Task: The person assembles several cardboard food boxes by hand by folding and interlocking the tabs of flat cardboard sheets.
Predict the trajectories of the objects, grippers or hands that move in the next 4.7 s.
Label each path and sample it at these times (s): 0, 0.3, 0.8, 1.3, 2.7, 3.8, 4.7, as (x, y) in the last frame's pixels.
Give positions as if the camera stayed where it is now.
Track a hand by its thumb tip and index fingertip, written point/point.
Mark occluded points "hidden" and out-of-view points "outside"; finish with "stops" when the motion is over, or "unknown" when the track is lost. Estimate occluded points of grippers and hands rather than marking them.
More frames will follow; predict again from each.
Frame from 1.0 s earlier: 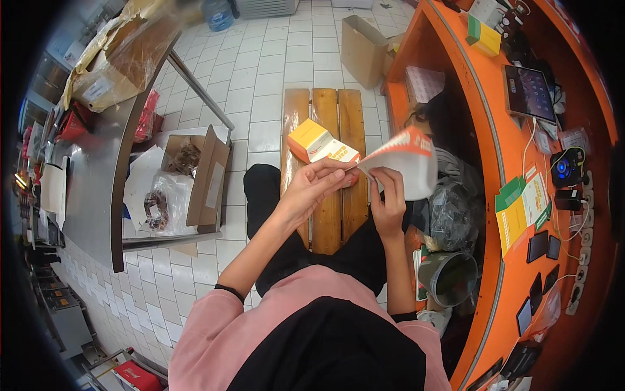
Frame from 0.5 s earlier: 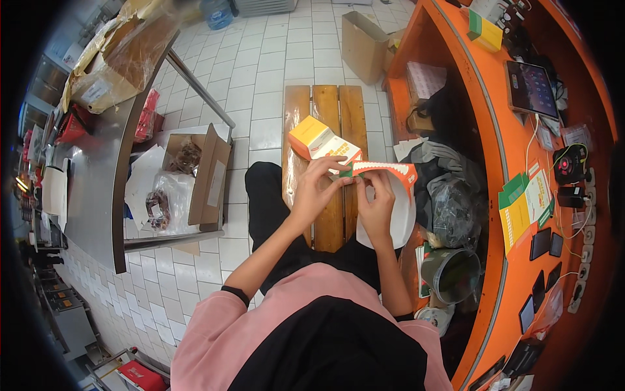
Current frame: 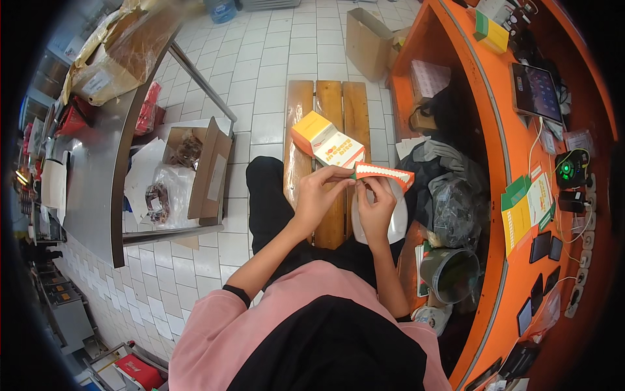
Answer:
yellow, white and orange cardboard food box: (383, 195) (380, 202) (380, 183) (344, 208) (341, 198) (329, 146) (332, 152)
left hand: (349, 182)/(349, 171) (352, 184)/(351, 175) (355, 189)/(350, 175) (339, 174)/(341, 164) (292, 186)/(310, 178) (313, 127)/(312, 113) (317, 132)/(303, 114)
right hand: (360, 183)/(362, 176) (364, 186)/(365, 181) (367, 192)/(369, 182) (385, 190)/(390, 177) (386, 207)/(376, 192) (358, 155)/(342, 147) (368, 174)/(370, 149)

